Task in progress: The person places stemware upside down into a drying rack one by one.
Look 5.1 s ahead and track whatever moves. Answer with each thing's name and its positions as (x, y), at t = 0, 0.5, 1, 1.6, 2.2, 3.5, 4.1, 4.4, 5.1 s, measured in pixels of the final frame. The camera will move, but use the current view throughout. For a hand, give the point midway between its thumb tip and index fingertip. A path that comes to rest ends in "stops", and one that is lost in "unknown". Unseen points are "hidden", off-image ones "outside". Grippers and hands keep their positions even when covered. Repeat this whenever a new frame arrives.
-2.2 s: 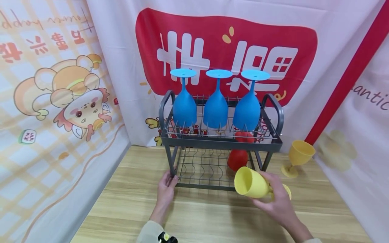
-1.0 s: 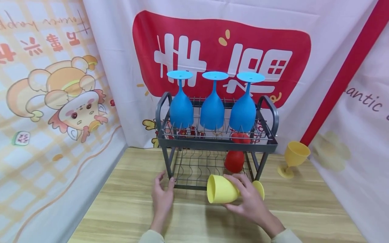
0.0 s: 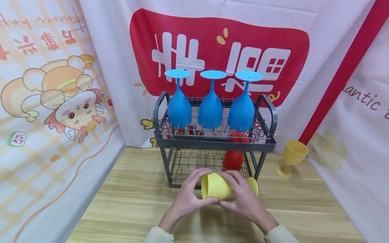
pale yellow plastic goblet: (224, 186) (219, 176) (221, 176) (217, 181) (219, 183) (221, 187) (217, 165) (215, 161) (213, 157)
left hand: (212, 185) (206, 177) (206, 179) (211, 188) (211, 188) (170, 172) stops
right hand: (215, 187) (218, 183) (219, 179) (214, 183) (215, 185) (216, 188) (213, 166) (211, 160) (210, 157)

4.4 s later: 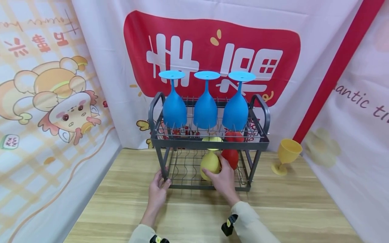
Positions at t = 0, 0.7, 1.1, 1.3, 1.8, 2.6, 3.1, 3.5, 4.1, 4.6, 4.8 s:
right hand: (207, 160) (206, 157) (207, 156) (208, 157) (213, 161) (258, 179) (282, 167) (288, 159) (282, 154) (280, 151) (285, 151)

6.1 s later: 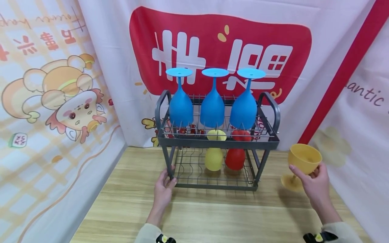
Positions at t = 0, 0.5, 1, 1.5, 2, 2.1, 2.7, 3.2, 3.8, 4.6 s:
golden yellow plastic goblet: (301, 165) (299, 181) (274, 186) (247, 188) (235, 186) (234, 186) (234, 187) (233, 185) (228, 190) (221, 184)
left hand: (172, 172) (172, 172) (171, 172) (172, 172) (171, 172) (171, 172) (167, 173) (190, 177) (210, 183) (208, 182)
right hand: (297, 161) (293, 178) (269, 184) (243, 184) (231, 184) (230, 184) (230, 185) (227, 184) (216, 191) (215, 191)

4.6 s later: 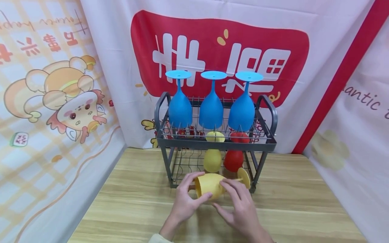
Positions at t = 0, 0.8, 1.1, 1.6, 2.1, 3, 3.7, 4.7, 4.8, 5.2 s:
golden yellow plastic goblet: (219, 185) (215, 181) (211, 182) (213, 186) (219, 186) (212, 187) (194, 164) (188, 156) stops
left hand: (206, 183) (207, 187) (209, 188) (210, 191) (188, 181) (170, 174) stops
right hand: (213, 192) (215, 185) (211, 187) (208, 189) (215, 190) (208, 190) (190, 166) (188, 159) stops

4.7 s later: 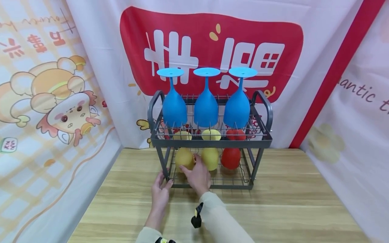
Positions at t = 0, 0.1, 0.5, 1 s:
right hand: (185, 158) (185, 159) (186, 159) (187, 169)

